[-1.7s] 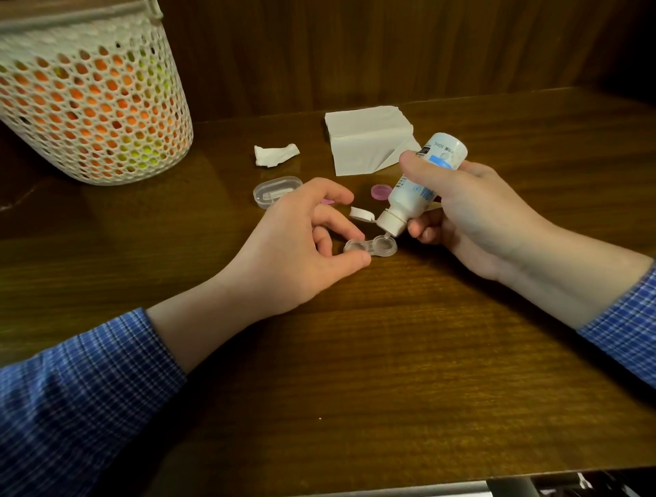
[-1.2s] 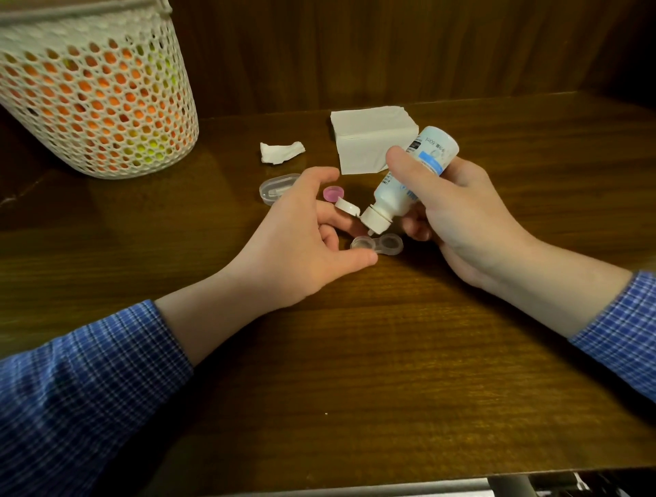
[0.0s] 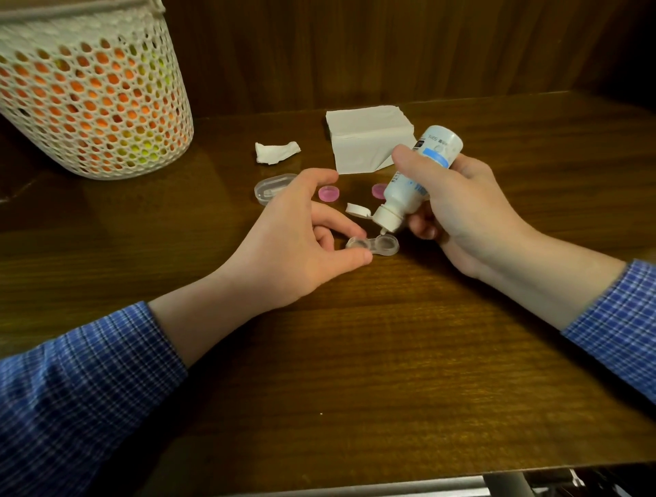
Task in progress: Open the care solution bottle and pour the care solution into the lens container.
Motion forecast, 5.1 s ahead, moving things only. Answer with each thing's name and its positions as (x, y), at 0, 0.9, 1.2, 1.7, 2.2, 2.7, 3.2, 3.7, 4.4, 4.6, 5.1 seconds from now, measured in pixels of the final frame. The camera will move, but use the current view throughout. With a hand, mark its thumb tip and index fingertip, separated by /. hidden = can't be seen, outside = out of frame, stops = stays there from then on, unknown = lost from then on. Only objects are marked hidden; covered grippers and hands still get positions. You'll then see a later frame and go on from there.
white care solution bottle: (418, 177) (423, 171) (431, 165) (391, 182) (399, 167) (408, 173) (415, 180) (421, 162) (567, 98) (588, 96) (599, 112)
left hand: (370, 254)/(344, 171) (372, 253)/(340, 160) (378, 254)/(346, 164) (364, 172)/(316, 114) (357, 114)/(352, 115) (397, 188)/(366, 109) (415, 220)/(379, 115) (407, 149)/(393, 91) (612, 45)/(593, 27) (628, 53)/(613, 33) (598, 79)/(576, 68)
right hand: (393, 141)/(401, 147) (399, 135)/(408, 152) (434, 118)/(413, 141) (379, 200)/(385, 174) (381, 207)/(416, 143) (375, 212)/(400, 137) (377, 212)/(406, 148) (386, 185)/(409, 143) (527, 101)/(551, 92) (551, 104)/(575, 104) (569, 137)/(603, 116)

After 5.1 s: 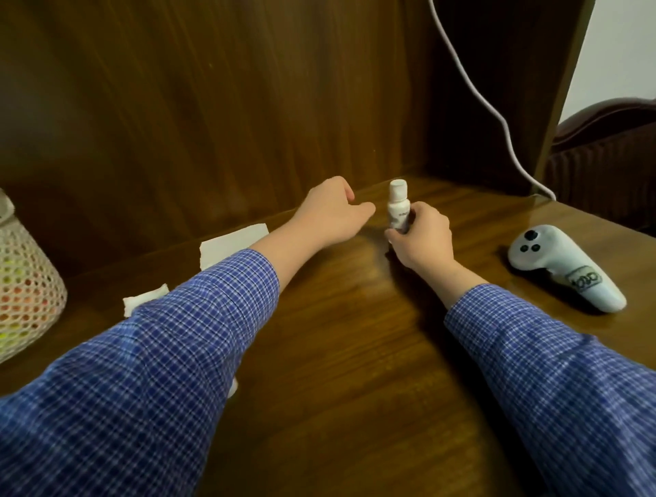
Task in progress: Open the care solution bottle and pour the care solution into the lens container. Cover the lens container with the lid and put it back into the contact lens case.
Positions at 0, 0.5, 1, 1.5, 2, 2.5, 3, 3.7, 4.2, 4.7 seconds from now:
pink round lid: (236, 320) (236, 320) (236, 320) (242, 320) (248, 321) (257, 322) (235, 329) (225, 357) (219, 388) (217, 389)
left hand: (370, 200)/(355, 194) (238, 217)/(235, 222) (181, 408)/(178, 374) (209, 421)/(203, 360) (206, 413)/(198, 359) (206, 414)/(202, 362) (207, 414)/(202, 361) (205, 410)/(202, 359) stops
right hand: (385, 230)/(403, 209) (363, 232)/(380, 196) (219, 331)/(233, 293) (231, 327)/(219, 298) (238, 331)/(224, 334) (261, 329)/(233, 317) (239, 339)/(212, 331) (226, 369)/(208, 347) (216, 401)/(190, 360) (204, 405)/(193, 368)

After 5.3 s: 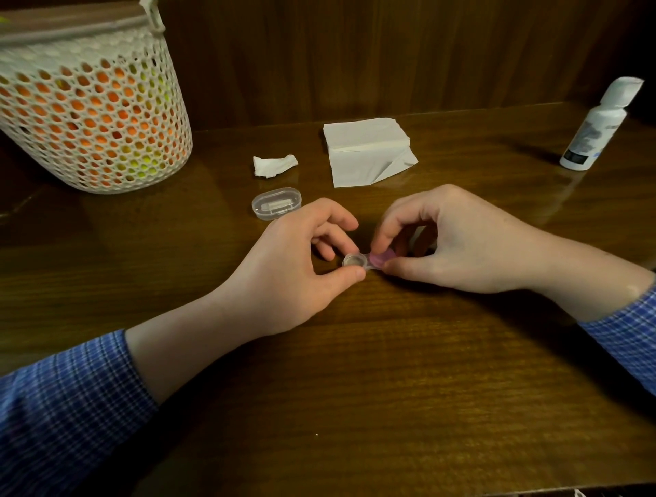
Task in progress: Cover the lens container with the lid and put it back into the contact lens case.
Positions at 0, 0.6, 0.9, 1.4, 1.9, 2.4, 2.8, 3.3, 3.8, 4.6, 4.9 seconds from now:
clear two-well lens container: (368, 262) (367, 262) (366, 262) (366, 262) (366, 262) (365, 262) (363, 261) (363, 261) (360, 259) (352, 263) (350, 264)
pink round lid: (381, 258) (382, 259) (379, 257) (377, 257) (376, 257) (375, 258) (372, 259) (373, 258) (368, 246) (337, 260) (334, 262)
left hand: (366, 271)/(361, 225) (364, 271)/(361, 225) (365, 270)/(362, 226) (365, 269)/(362, 227) (365, 270)/(362, 228) (364, 269)/(359, 229) (362, 269)/(356, 234) (364, 275)/(359, 226) (363, 281)/(355, 219) (346, 269)/(353, 250) (345, 268)/(348, 259)
right hand: (378, 266)/(369, 260) (378, 270)/(373, 265) (372, 271)/(373, 263) (368, 272)/(376, 263) (369, 273)/(375, 263) (376, 270)/(378, 264) (372, 270)/(375, 268) (374, 268)/(371, 261) (380, 253)/(378, 246) (358, 276)/(341, 213) (364, 206)/(357, 182)

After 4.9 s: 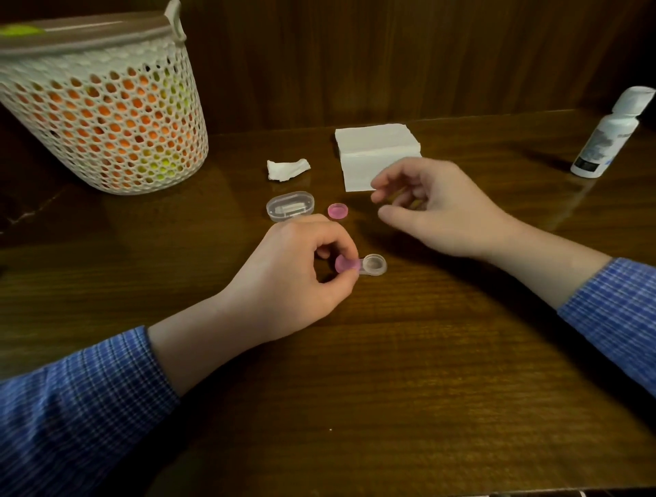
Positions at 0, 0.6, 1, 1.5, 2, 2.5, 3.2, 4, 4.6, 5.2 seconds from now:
clear two-well lens container: (362, 266) (347, 259) (356, 264) (356, 264) (355, 268) stops
pink round lid: (346, 264) (332, 261) (341, 264) (341, 264) (341, 264) (341, 263) (341, 263) (349, 263) stops
pink round lid: (337, 211) (354, 215) (392, 229) (377, 229) (365, 260) (367, 261) (366, 260) (361, 263) (358, 264) (364, 266)
left hand: (357, 271)/(360, 262) (345, 268)/(345, 260) (350, 272)/(352, 264) (350, 271)/(352, 265) (350, 273)/(353, 264) (351, 273)/(354, 264) (351, 273)/(354, 263) (351, 269)/(358, 260) stops
right hand: (376, 211)/(369, 187) (345, 219)/(333, 207) (392, 237)/(381, 228) (374, 233)/(370, 224) (370, 268)/(367, 260) (368, 269)/(359, 257) (361, 272)/(366, 267) (359, 276)/(363, 269) (357, 275)/(359, 269) (370, 277)/(360, 269)

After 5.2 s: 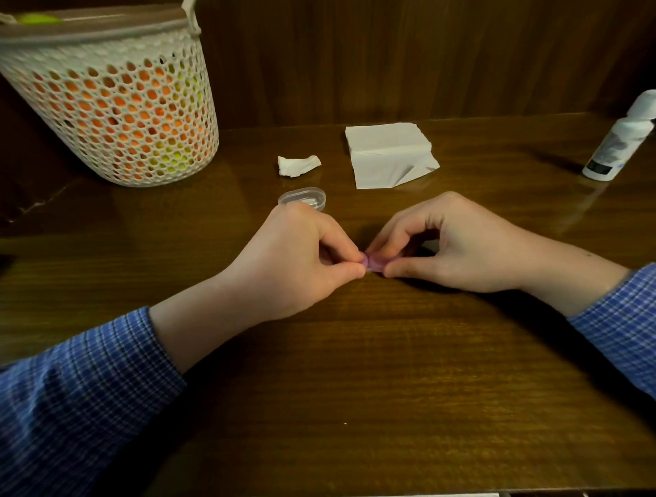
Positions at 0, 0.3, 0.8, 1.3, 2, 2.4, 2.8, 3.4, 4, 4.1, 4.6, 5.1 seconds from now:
clear two-well lens container: (368, 266) (366, 267) (365, 265) (362, 265) (362, 265) (362, 265) (362, 265) (362, 265) (348, 237) (343, 237) stops
pink round lid: (363, 261) (361, 261) (360, 259) (349, 262) (349, 262) (349, 262) (349, 262) (349, 262) (335, 235) stops
pink round lid: (377, 262) (372, 262) (369, 260) (375, 259) (375, 259) (375, 259) (375, 259) (375, 259) (360, 232) (356, 232) (349, 233) (350, 233)
clear hinged contact lens case: (302, 199) (302, 199) (302, 199) (302, 199) (319, 205) (321, 209) (323, 210) (329, 218) (337, 229) stops
left hand: (363, 266)/(371, 255) (364, 264)/(370, 256) (364, 263)/(370, 255) (291, 194)/(281, 158) (314, 207)/(316, 193) (317, 216)/(303, 187) (313, 227)/(304, 182) (319, 236)/(310, 183) (327, 251)/(327, 201) (328, 251)/(328, 201) (330, 246)/(334, 206) (334, 235)/(341, 222)
right hand: (383, 273)/(373, 266) (369, 273)/(371, 268) (362, 270)/(365, 268) (351, 194)/(345, 182) (314, 207)/(308, 205) (316, 210)/(312, 209) (330, 180)/(324, 184) (376, 252)/(377, 239) (360, 235)/(348, 227) (355, 234)/(341, 229) stops

